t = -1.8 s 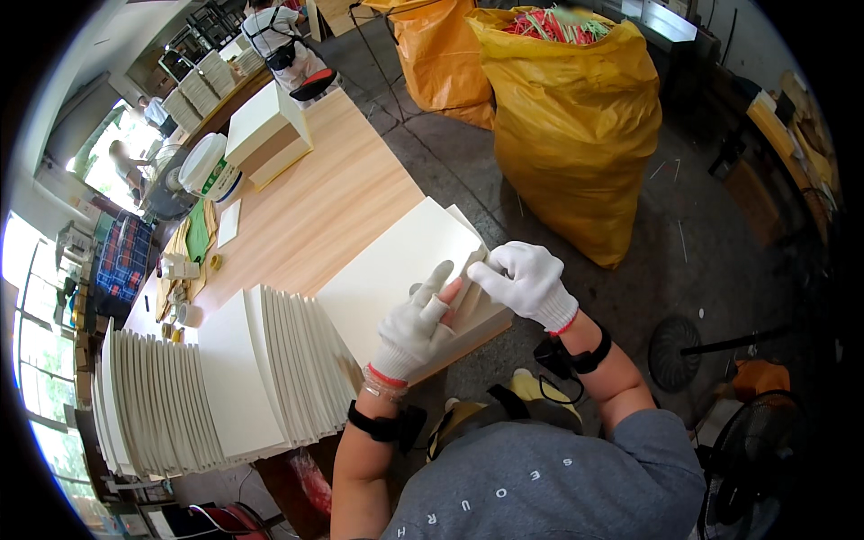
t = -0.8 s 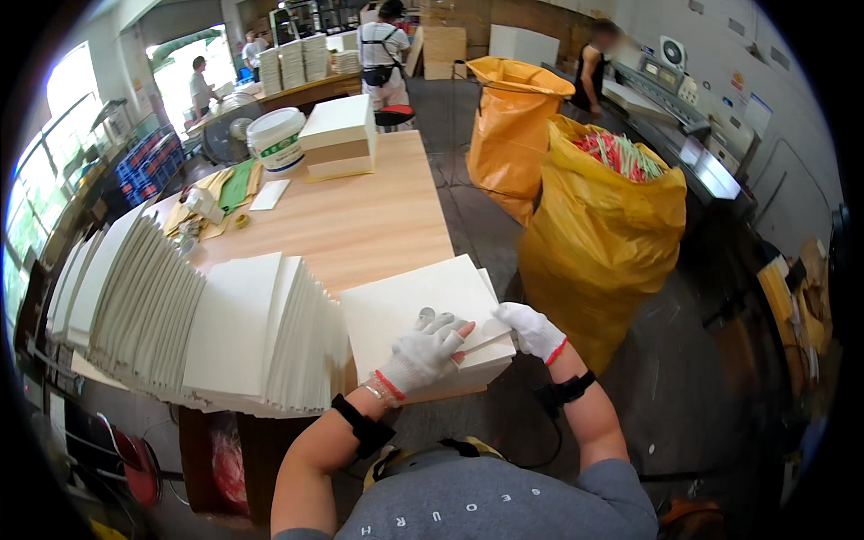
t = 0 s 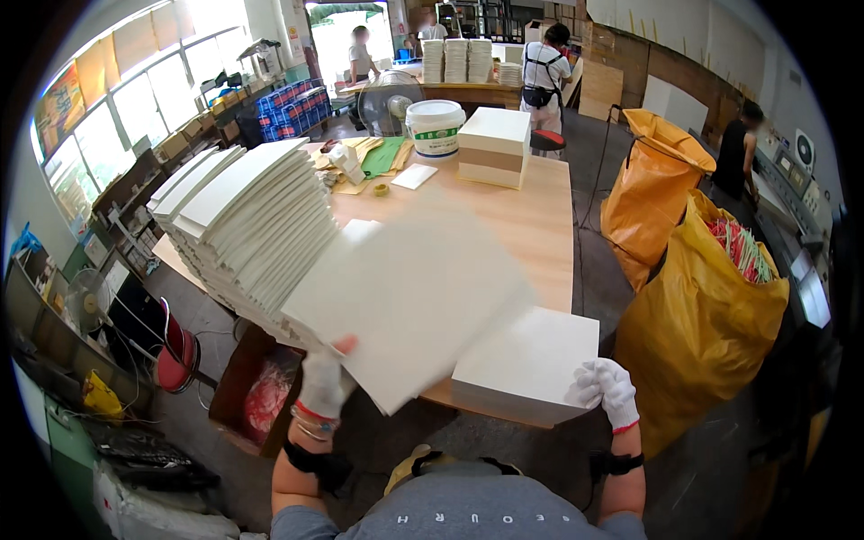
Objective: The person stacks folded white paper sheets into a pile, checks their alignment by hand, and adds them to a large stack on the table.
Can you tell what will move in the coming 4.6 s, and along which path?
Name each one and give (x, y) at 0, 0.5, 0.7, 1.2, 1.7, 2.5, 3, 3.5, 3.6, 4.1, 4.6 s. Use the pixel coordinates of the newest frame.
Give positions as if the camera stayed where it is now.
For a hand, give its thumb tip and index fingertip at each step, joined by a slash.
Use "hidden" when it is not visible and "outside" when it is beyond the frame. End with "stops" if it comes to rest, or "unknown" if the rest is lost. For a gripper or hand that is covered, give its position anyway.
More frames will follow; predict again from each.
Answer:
batch of white paper sheets: (408, 297) (353, 275) stops
batch of white paper sheets: (529, 354) (529, 354) (529, 354) (532, 339) (527, 337) (525, 338) (526, 337) (525, 337) (526, 337) (526, 337) (522, 330)
left hand: (346, 338)/(345, 311) (287, 323)/(288, 296) (391, 364)/(371, 340) (533, 387)/(538, 382) (527, 387)/(538, 366) (531, 387)/(550, 371) (535, 385)/(552, 369) (531, 393)/(545, 373) (533, 389)/(555, 372) (527, 382)/(549, 376) (537, 394)/(544, 369)
right hand: (601, 363)/(586, 366) (602, 366)/(589, 367) (604, 383)/(610, 371) (563, 374)/(585, 388) (588, 363)/(589, 362) (586, 366)/(590, 352) (585, 371)/(590, 356) (588, 369)/(592, 360) (584, 368)/(590, 373) (585, 366)/(590, 384) (588, 371)/(590, 367)

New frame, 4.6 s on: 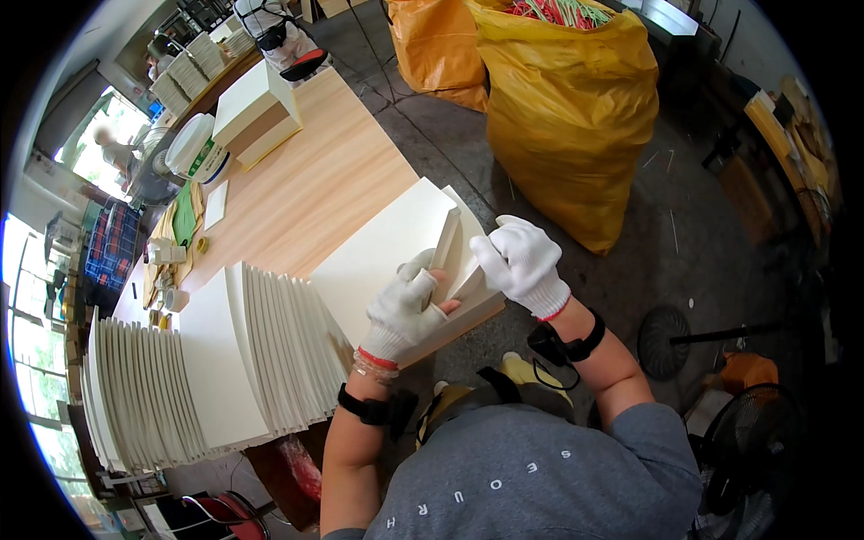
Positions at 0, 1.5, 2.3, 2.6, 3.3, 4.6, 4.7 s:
batch of white paper sheets: (387, 261) (391, 260) (391, 261) (400, 257) (396, 261) (208, 360) (208, 360)
left hand: (455, 307)/(439, 279) (451, 305)/(455, 278) (450, 301)/(455, 273) (461, 304)/(455, 255) (381, 287)/(336, 261) (361, 398)/(337, 389) (391, 373)/(381, 363)
right hand: (481, 249)/(478, 245) (474, 241)/(499, 259) (484, 241)/(497, 254) (492, 211)/(482, 245) (492, 241)/(481, 230) (513, 255)/(513, 250) (509, 263)/(516, 260)

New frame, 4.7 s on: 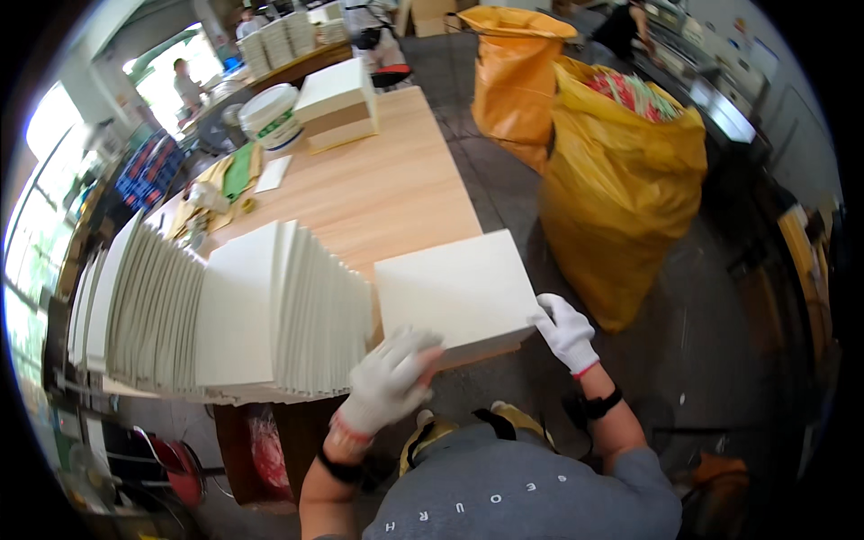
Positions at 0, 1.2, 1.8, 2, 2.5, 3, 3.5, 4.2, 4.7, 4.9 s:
batch of white paper sheets: (454, 292) (455, 276) (453, 278) (453, 276) (453, 276) (446, 271) stops
left hand: (417, 368)/(414, 355) (474, 332)/(481, 309) (476, 338)/(481, 310) (473, 330)/(482, 309) (479, 335)/(479, 312) (476, 320)/(483, 304) (482, 334)/(479, 307) (483, 335)/(490, 307) stops
right hand: (539, 307)/(544, 308) (519, 287)/(518, 266) (520, 289)/(517, 274) (520, 292)/(517, 278) (521, 292)/(519, 277) (522, 295)/(523, 289) (524, 294)/(520, 285) (519, 286)/(521, 293) (518, 282)/(527, 300) (518, 283)/(529, 303)

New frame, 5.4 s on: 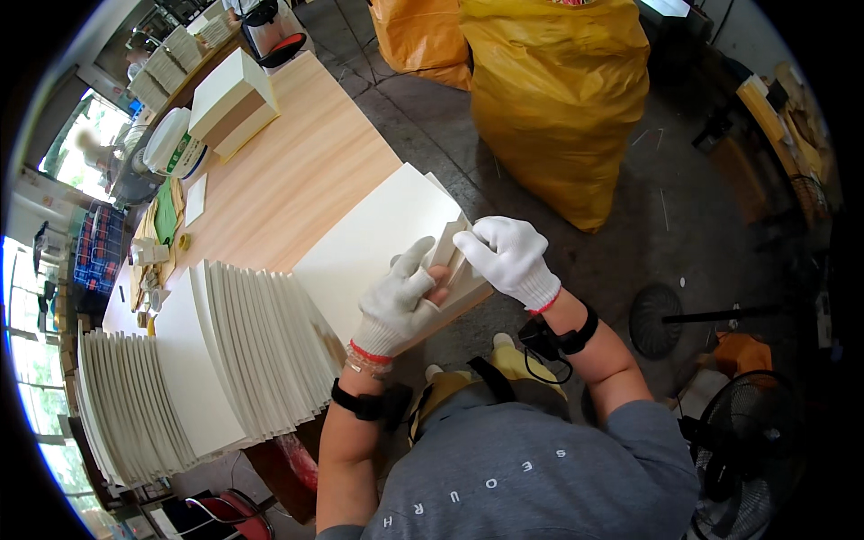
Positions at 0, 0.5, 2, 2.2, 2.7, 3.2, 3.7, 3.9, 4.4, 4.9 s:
batch of white paper sheets: (374, 250) (373, 252) (182, 373) stops
batch of white paper sheets: hidden hidden (399, 265) (399, 265) (399, 265) (399, 265) (390, 256) (387, 252) (380, 250) (378, 252)
left hand: (438, 292)/(439, 274) (435, 290)/(444, 256) (195, 422)/(194, 408) (213, 482)/(204, 470) (354, 484)/(346, 470) (416, 350)/(413, 343) (424, 289)/(422, 285) (426, 285)/(416, 284) (423, 286)/(402, 250) (426, 293)/(413, 264)
right hand: (458, 237)/(480, 253) (488, 215)/(484, 224) (477, 212)/(468, 231) (479, 219)/(470, 234) (500, 218)/(485, 234) (506, 244)/(500, 235) (453, 244)/(480, 243) (457, 231)/(456, 221) (465, 237)/(461, 225) (467, 231)/(462, 221)

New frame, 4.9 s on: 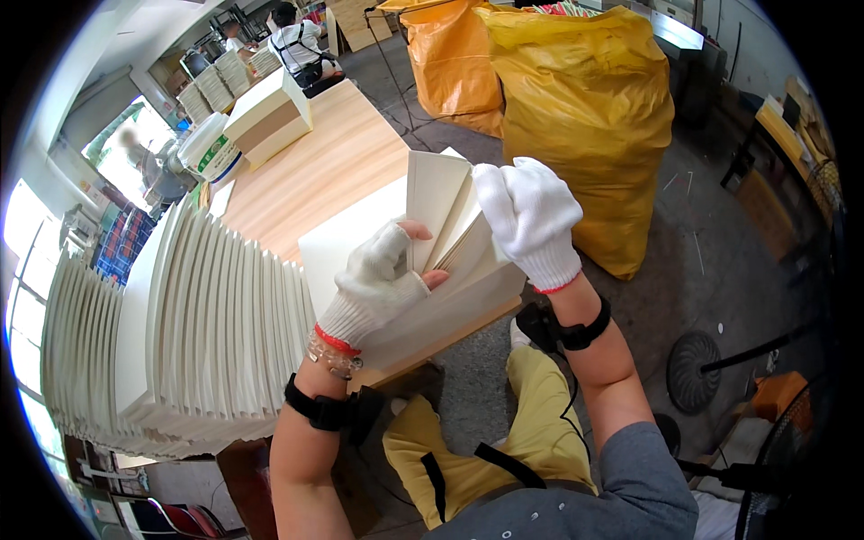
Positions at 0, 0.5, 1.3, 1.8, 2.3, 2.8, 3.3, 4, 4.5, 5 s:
left hand: (438, 278)/(424, 237) (437, 271)/(434, 236) (439, 277)/(437, 232) (444, 266)/(432, 237) (449, 274)/(432, 240) (447, 273)/(450, 238) (433, 261)/(450, 245) (440, 268)/(457, 243) (443, 271)/(457, 238) (440, 271)/(423, 199)
right hand: (490, 191)/(483, 167) (488, 190)/(482, 169) (489, 195)/(486, 174) (493, 202)/(488, 186) (497, 202)/(493, 182) (493, 206)/(490, 192) (492, 204)/(490, 200) (493, 202)/(498, 208) (500, 207)/(496, 200) (485, 200)/(478, 208)

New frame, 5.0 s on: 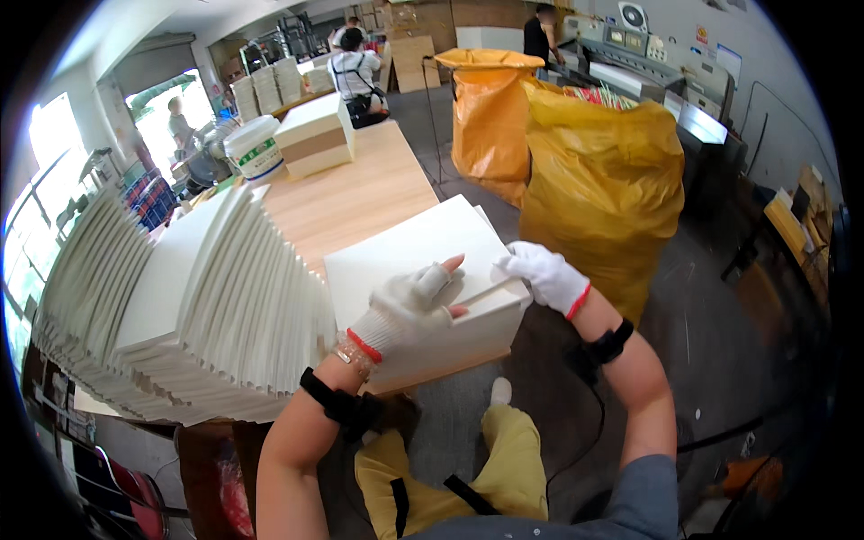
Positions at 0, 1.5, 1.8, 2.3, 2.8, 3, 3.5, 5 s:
batch of white paper sheets: (409, 259) (160, 224) (166, 252) stops
left hand: (451, 309)/(452, 246) (126, 273)/(138, 267) (126, 290)/(139, 282) (426, 341)/(436, 329) (442, 313)/(443, 307) (443, 318)/(430, 309) (434, 311)/(445, 284) (440, 322)/(448, 295)
right hand: (501, 258)/(493, 264) (526, 249)/(503, 255) (523, 250)/(502, 255) (521, 296)/(528, 299) (491, 259)/(501, 264) (495, 259)/(497, 245) (501, 258)/(498, 244) (505, 262)/(503, 249)

